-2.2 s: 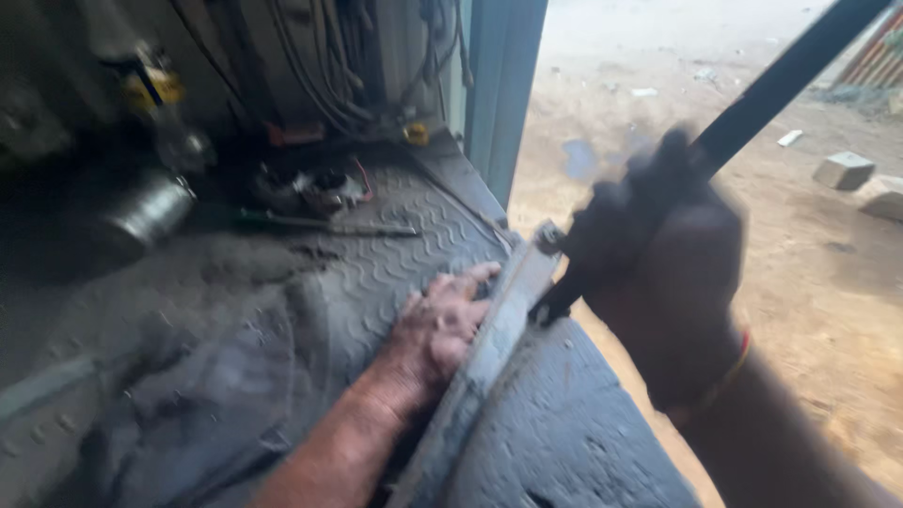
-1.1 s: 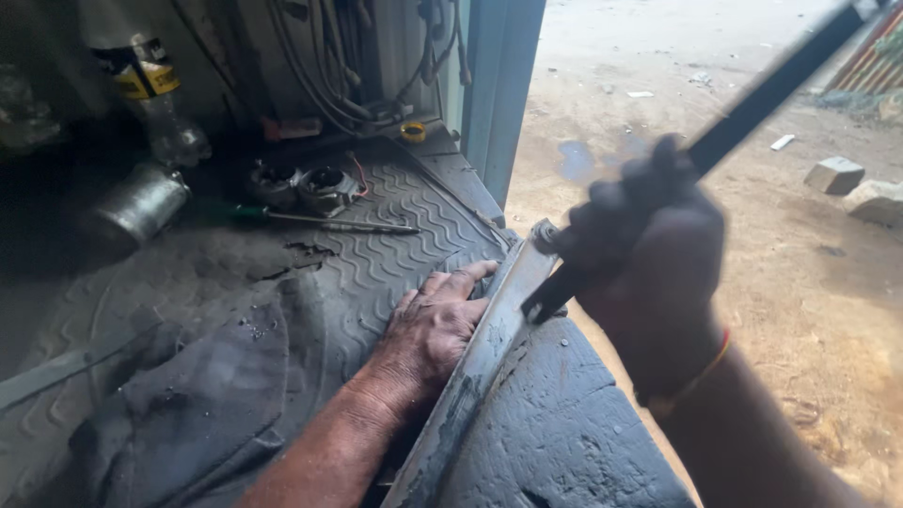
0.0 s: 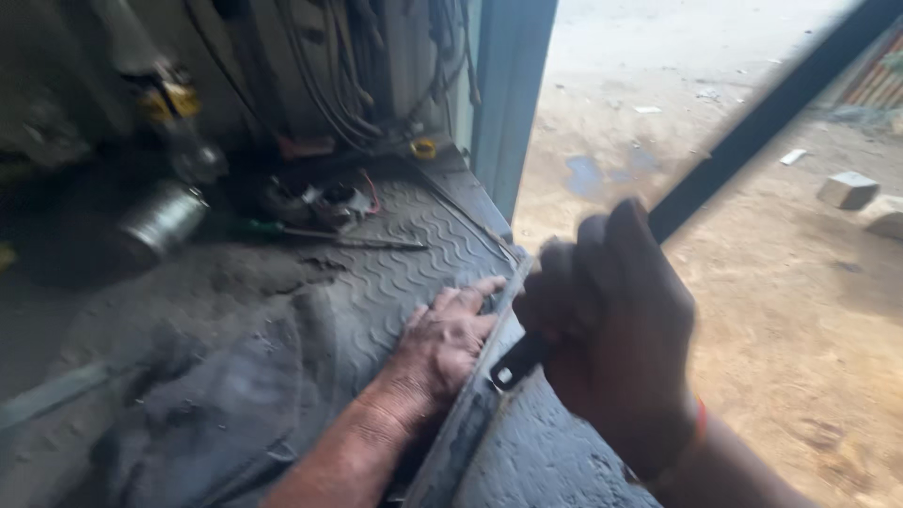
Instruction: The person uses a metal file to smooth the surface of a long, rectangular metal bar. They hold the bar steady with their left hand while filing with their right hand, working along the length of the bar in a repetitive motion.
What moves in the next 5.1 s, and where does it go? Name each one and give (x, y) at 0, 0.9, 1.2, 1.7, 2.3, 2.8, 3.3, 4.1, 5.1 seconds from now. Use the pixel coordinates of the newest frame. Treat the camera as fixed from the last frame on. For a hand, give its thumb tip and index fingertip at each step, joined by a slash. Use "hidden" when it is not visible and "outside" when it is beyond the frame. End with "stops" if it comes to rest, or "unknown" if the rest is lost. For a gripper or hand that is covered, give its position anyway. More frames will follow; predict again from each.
flat metal hacksaw blade: (691, 193) (797, 415) (697, 416) (612, 334) (654, 371) (707, 416) (720, 449) (735, 403) (720, 415)
long rectangular metal bar: (467, 399) (474, 360) (483, 352) (504, 347) (514, 353) (509, 351) (506, 346) stops
left hand: (517, 364)/(524, 320) (518, 316)/(522, 280) (531, 302)/(527, 274) (528, 293)/(528, 277) (530, 288)/(526, 272) (529, 291)/(528, 273) (530, 292)/(529, 272) stops
right hand: (629, 196)/(609, 275) (782, 432)/(753, 399) (690, 423)/(676, 387) (608, 361)/(600, 346) (592, 389)/(576, 358) (535, 386)/(539, 359) (521, 445)/(508, 403) (535, 386)/(543, 382) (524, 361)/(527, 369)

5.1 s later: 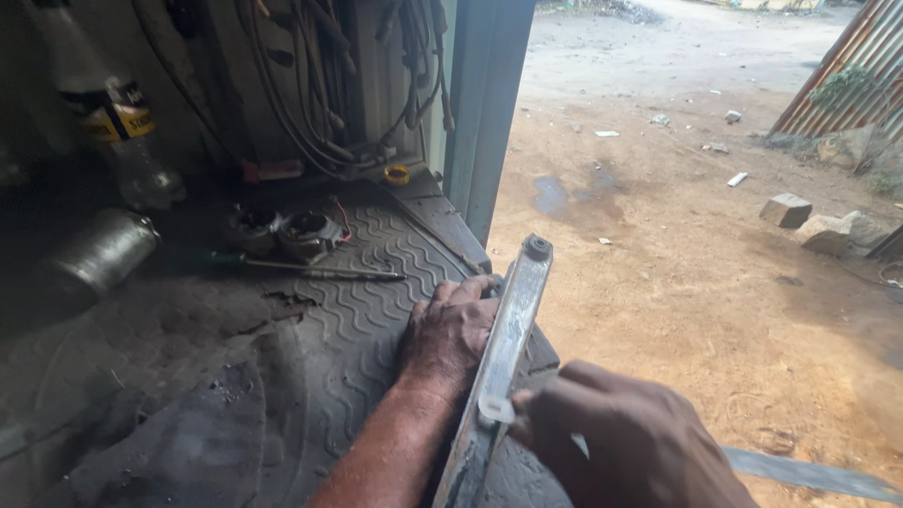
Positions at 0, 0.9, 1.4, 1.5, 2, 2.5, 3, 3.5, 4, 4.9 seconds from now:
flat metal hacksaw blade: (734, 460) (706, 389) (703, 369) (711, 384) (707, 377) (695, 321) (685, 320) (676, 319) (678, 397) (674, 424)
long rectangular metal bar: (494, 381) (485, 379) (486, 372) (484, 373) (485, 368) (485, 365) (485, 364) (489, 366) (477, 374) (476, 388)
right hand: (521, 406)/(523, 414) (539, 334)/(550, 342) (539, 312)/(557, 330) (539, 331)/(560, 341) (545, 322)/(553, 337) (547, 261)/(565, 283) (585, 386)/(573, 389) (538, 244)/(565, 272) (514, 329)/(546, 352) (516, 319)/(529, 322)

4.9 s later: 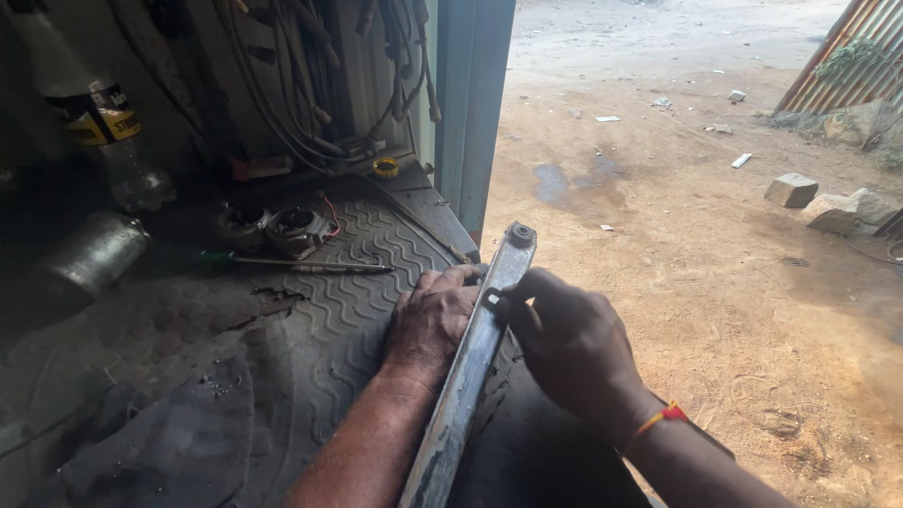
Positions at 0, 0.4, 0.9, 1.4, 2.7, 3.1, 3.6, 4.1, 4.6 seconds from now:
flat metal hacksaw blade: (656, 401) (659, 423) (663, 427) (664, 439) (658, 458) (667, 451) (674, 434) (679, 442) (682, 444)
long rectangular metal bar: (466, 373) (463, 378) (461, 384) (460, 383) (463, 378) (452, 389) stops
left hand: (502, 312)/(503, 288) (503, 317)/(501, 293) (501, 325)/(498, 287) (505, 322)/(495, 288) (476, 263)/(492, 256) (499, 285)/(496, 258) (494, 285)/(493, 258) (495, 286)/(495, 260) (497, 285)/(507, 262)
right hand: (501, 304)/(514, 306) (492, 322)/(503, 318) (495, 342)/(493, 335) (492, 350)/(496, 340) (477, 400)/(489, 390) (482, 381)/(492, 378) (489, 371)/(497, 368) (497, 379)/(508, 379) (498, 382)/(507, 382)

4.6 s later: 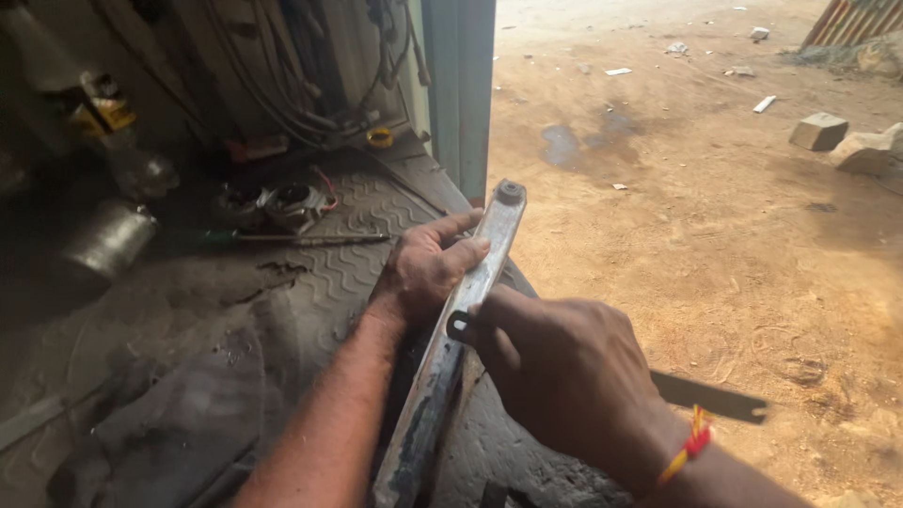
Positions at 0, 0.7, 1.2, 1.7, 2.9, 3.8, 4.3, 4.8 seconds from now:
flat metal hacksaw blade: (659, 385) (669, 403) (673, 437) (660, 425) (668, 439) (676, 445) (664, 418) (702, 442)
left hand: (484, 244)/(496, 221) (481, 241)/(481, 217) (486, 236)/(481, 211) (482, 235)/(483, 214) (481, 234)/(479, 210) (482, 236)/(481, 213) (481, 236)/(489, 217) (474, 236)/(492, 221)
right hand: (479, 335)/(489, 335) (474, 341)/(479, 335) (477, 345)/(479, 334) (479, 338)/(492, 338) (475, 335)/(480, 333) (475, 339)/(478, 323) (480, 327)/(485, 323) (511, 373)/(515, 368)

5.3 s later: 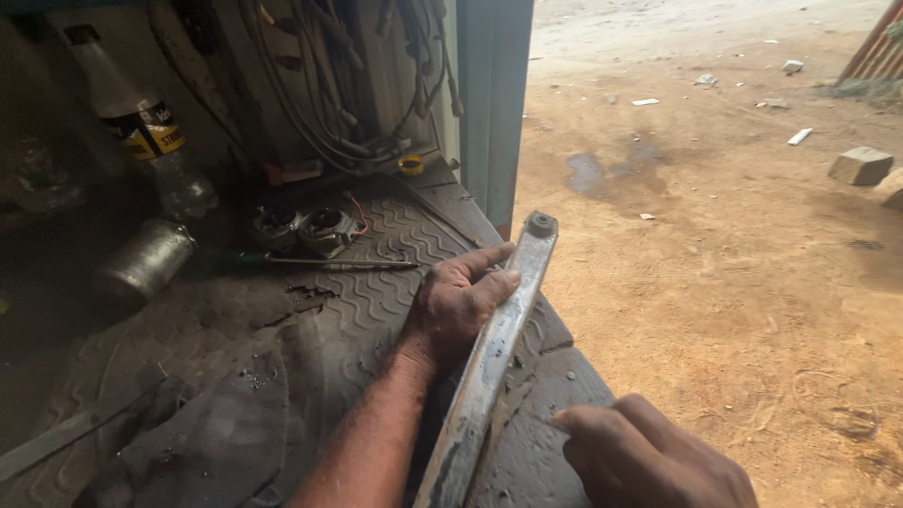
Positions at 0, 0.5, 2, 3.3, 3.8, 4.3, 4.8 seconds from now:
flat metal hacksaw blade: (629, 471) (546, 438) (728, 356) (721, 372) (702, 403) (725, 366) (711, 354)
long rectangular metal bar: (487, 367) (498, 351) (514, 353) (499, 360) (502, 380) stops
right hand: (574, 440)/(561, 415) (565, 465)/(546, 402) (552, 403)/(576, 400) (547, 373)/(573, 374) (549, 389)/(558, 380) (551, 387)/(573, 384) (546, 381)/(567, 378)

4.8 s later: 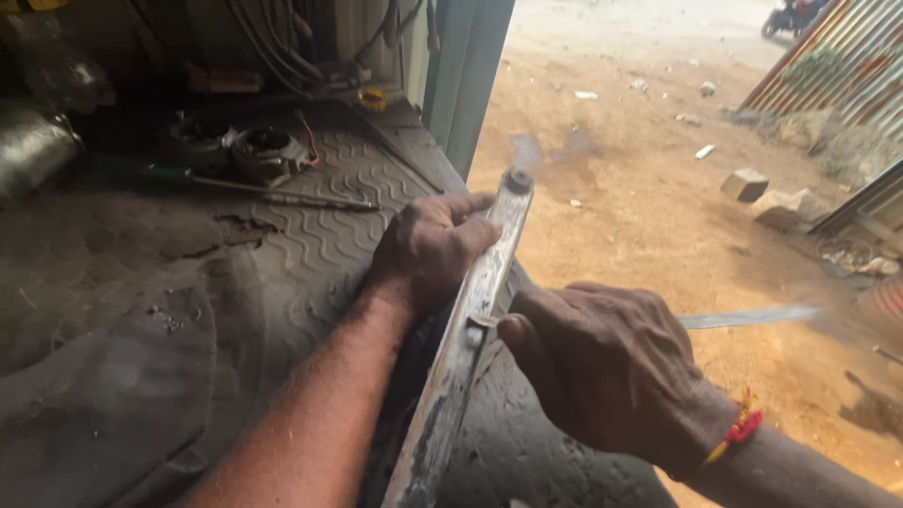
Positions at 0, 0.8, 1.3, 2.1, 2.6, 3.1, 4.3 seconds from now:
flat metal hacksaw blade: (689, 322) (691, 318) (680, 316) (689, 274) (674, 295) (665, 284) (661, 275)
left hand: (491, 224)/(493, 203) (495, 218)/(487, 192) (490, 227)/(485, 198) (485, 225)/(489, 202) (495, 222)/(490, 193) (492, 225)/(488, 194) (478, 208)/(494, 226)
right hand: (517, 343)/(537, 341) (516, 334)/(533, 327) (507, 339)/(528, 343) (512, 309)/(526, 305) (509, 336)/(504, 314) (501, 326)/(517, 336) (506, 304)/(507, 296)

